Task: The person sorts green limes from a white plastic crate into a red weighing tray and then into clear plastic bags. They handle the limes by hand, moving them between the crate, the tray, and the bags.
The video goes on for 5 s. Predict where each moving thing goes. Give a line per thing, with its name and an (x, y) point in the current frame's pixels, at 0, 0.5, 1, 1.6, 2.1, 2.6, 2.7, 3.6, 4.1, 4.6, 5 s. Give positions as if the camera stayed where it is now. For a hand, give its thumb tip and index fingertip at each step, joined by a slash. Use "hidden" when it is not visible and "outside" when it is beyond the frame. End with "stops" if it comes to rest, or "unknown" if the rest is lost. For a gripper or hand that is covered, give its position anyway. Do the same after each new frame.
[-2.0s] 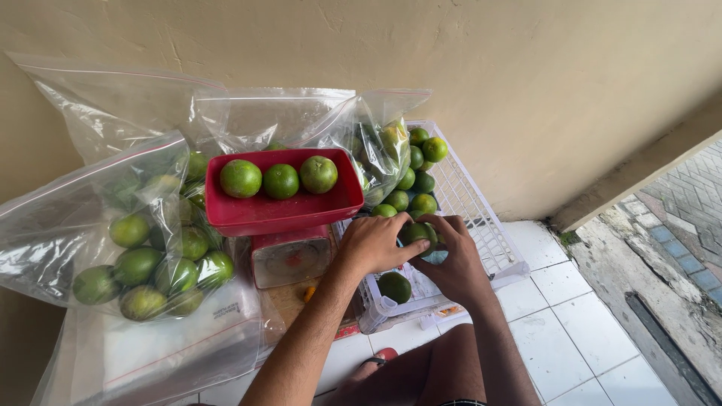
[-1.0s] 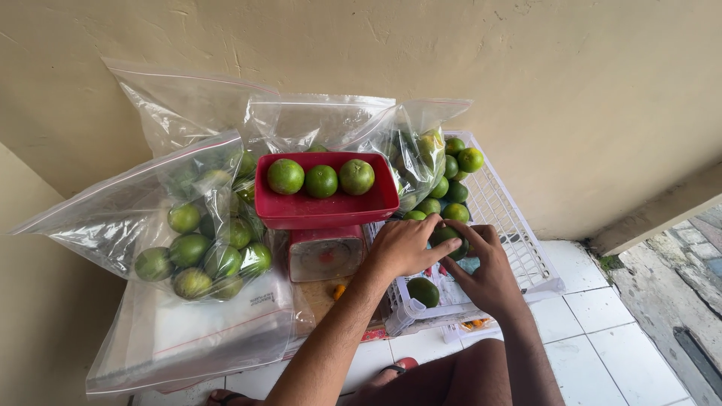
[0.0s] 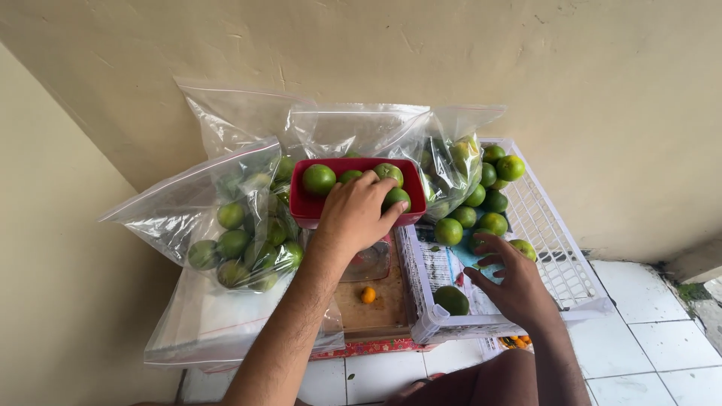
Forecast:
large green lime: (450, 301) (450, 301) (450, 301) (450, 301) (450, 301) (449, 296) (449, 296) hidden hidden (446, 271) (442, 266)
left hand: (399, 206)/(392, 189) (463, 254)/(467, 247) (448, 277)/(438, 266) (455, 278)/(450, 257) (452, 278)/(448, 257) (457, 306)/(442, 282) (451, 305)/(442, 284) (464, 257)/(459, 220) (462, 256)/(467, 220) (470, 235)/(452, 238) (475, 241)/(466, 207)
right hand: (469, 273)/(476, 237) (503, 256)/(490, 242) (501, 248)/(483, 242) (487, 217)/(485, 219) (474, 230)/(474, 216) (460, 250)/(474, 233) (463, 263)/(473, 242) (495, 208)/(479, 213) (489, 238)/(479, 227) (472, 255)/(482, 215) (473, 254)/(484, 223)

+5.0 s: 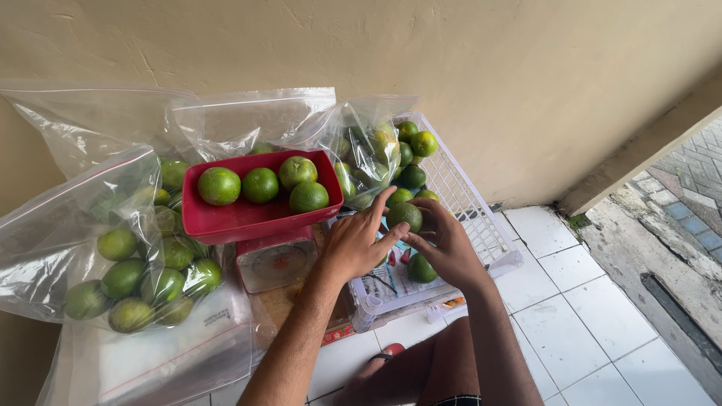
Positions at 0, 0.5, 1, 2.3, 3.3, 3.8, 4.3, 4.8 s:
speckled green lime: (404, 218) (400, 224) (378, 224) (275, 203) stops
clear zip bag of limes: (365, 152) (365, 152) (365, 152) (365, 152) (365, 152) (365, 152) (366, 159) (436, 169)
large green lime: (375, 253) (369, 247) (362, 242) (372, 256) stops
left hand: (402, 224)/(389, 189) (394, 230)/(389, 203) (389, 237)/(381, 202) (252, 210)/(263, 197) (382, 270)/(373, 250) (388, 269)/(375, 253) (387, 271)/(372, 256) (392, 261)/(381, 252)
right hand: (403, 236)/(409, 202) (398, 244)/(405, 210) (405, 235)/(415, 203) (399, 231)/(396, 211) (443, 212)/(433, 212) (434, 197)/(431, 184) (389, 97)/(385, 105) (534, 59)/(507, 65)

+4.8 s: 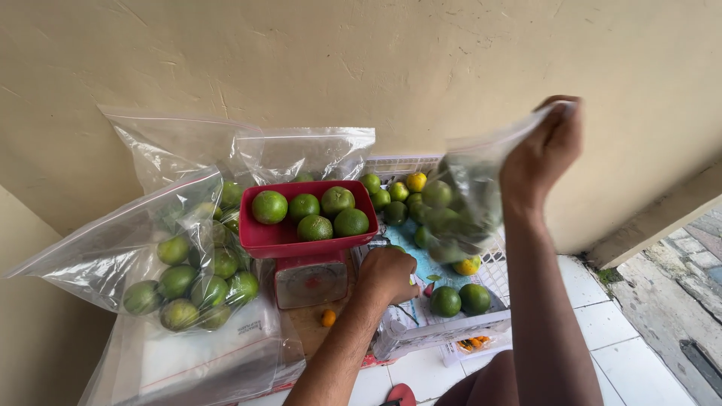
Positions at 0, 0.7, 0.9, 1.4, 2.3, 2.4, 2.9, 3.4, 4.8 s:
clear zip bag of limes: (465, 203) (566, 238) (563, 233) (558, 244) (241, 305) (224, 304) (219, 310) (232, 301) (231, 298)
left hand: (416, 288)/(405, 278) (401, 228)/(378, 194) (399, 239)/(380, 231) (435, 216)/(443, 219) (190, 228)/(194, 220) (176, 249)/(166, 223) (160, 246)/(151, 239) (159, 240)/(156, 244) (156, 241)/(151, 246)
right hand: (563, 109)/(537, 112) (707, 144)/(673, 144) (714, 140)/(676, 140) (710, 118)/(683, 129) (313, 211)/(293, 202) (278, 233)/(260, 219) (280, 235)/(273, 225) (380, 262)/(387, 241) (378, 263)/(379, 232)

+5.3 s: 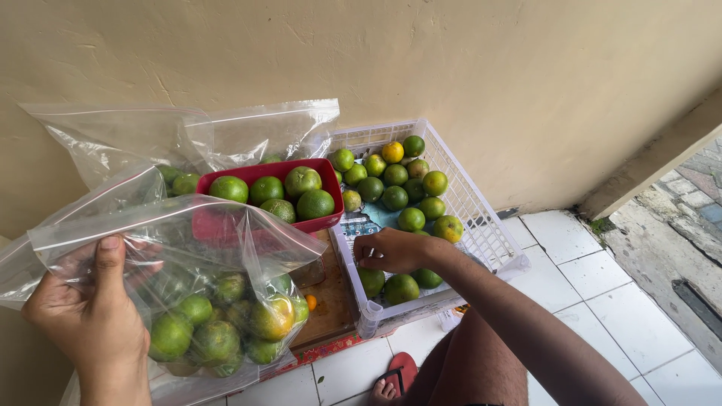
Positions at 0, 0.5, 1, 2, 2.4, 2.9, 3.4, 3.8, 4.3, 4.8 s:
green lime: (370, 281) (369, 266) (369, 266) (367, 270) (367, 269) (373, 238) stops
green lime: (411, 220) (400, 236) (389, 252) hidden hidden hidden hidden hidden hidden hidden
left hand: (115, 243)/(111, 248) (118, 245)/(115, 252) (115, 244)/(113, 247) (120, 247)/(116, 250) (116, 250)/(112, 242) (103, 246)/(101, 238) (112, 242)/(107, 238) stops
right hand: (365, 262)/(362, 261) (402, 226)/(408, 208) (386, 267)/(378, 256) (364, 276)/(366, 260) (369, 272)/(382, 265) (422, 214)/(430, 193) (438, 235)/(435, 233) (428, 237)/(412, 220) (378, 280)/(359, 254) (419, 214)/(422, 198)

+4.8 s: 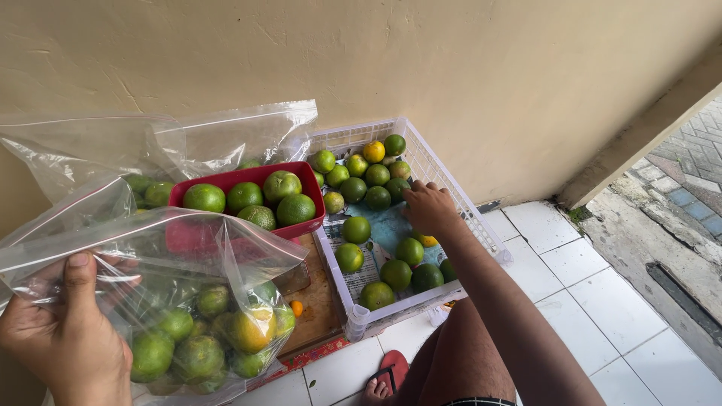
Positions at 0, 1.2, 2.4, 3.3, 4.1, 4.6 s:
small pale lime: (333, 202) (333, 202) (331, 235) (326, 216) stops
brownish green lime: (399, 170) (399, 170) (399, 170) (399, 170) (404, 176) (402, 198)
dark green lime: hidden (400, 193) (400, 193) (400, 193) (375, 191) (381, 219)
left hand: (84, 259)/(79, 256) (95, 263)/(91, 261) (95, 260)/(90, 260) (96, 259)/(93, 259) stops
right hand: (406, 212)/(408, 196) (382, 268)/(383, 252) (346, 230)/(342, 226) (404, 254)/(384, 234) (369, 204)/(377, 173) (387, 226)/(373, 217)

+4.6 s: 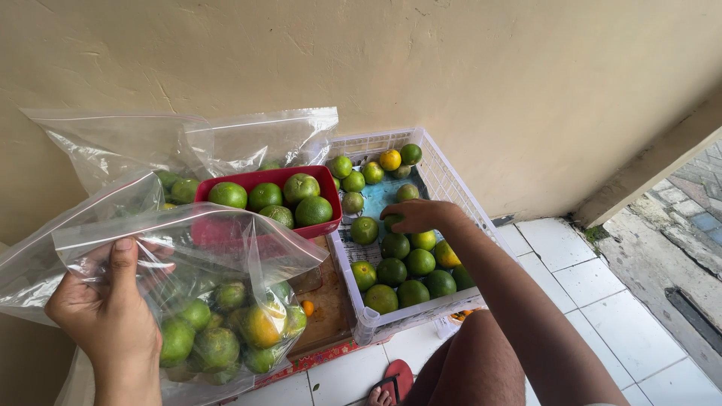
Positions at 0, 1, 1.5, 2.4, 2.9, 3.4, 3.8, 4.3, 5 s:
clear zip bag of limes: (212, 304) (210, 305) (253, 324) (256, 320) (257, 317) (260, 306) (262, 305) (258, 324) (259, 322)
small pale lime: (352, 203) (351, 204) (356, 225) (362, 230) (362, 230) (362, 230) (362, 230) (362, 230) hidden
dark green lime: (394, 221) (397, 248) (397, 248) hidden hidden hidden hidden hidden hidden
bright green lime: (341, 167) (341, 167) (341, 167) (340, 169) (328, 191) (333, 211) (337, 221) (341, 217) (370, 259)
left hand: (130, 243)/(127, 245) (132, 247)/(130, 249) (278, 282)/(273, 237) (254, 234)/(240, 258) (245, 230)/(233, 255) (233, 230)/(222, 257) (237, 221)/(225, 249) (244, 223)/(232, 249) (248, 224)/(236, 249)
right hand: (399, 229)/(386, 219) (361, 214)/(354, 211) (352, 221)/(349, 213) (341, 196)/(344, 152) (324, 211)/(320, 180) (343, 226)/(331, 198) (348, 239)/(334, 209) (350, 230)/(341, 206) (382, 274)/(365, 248)

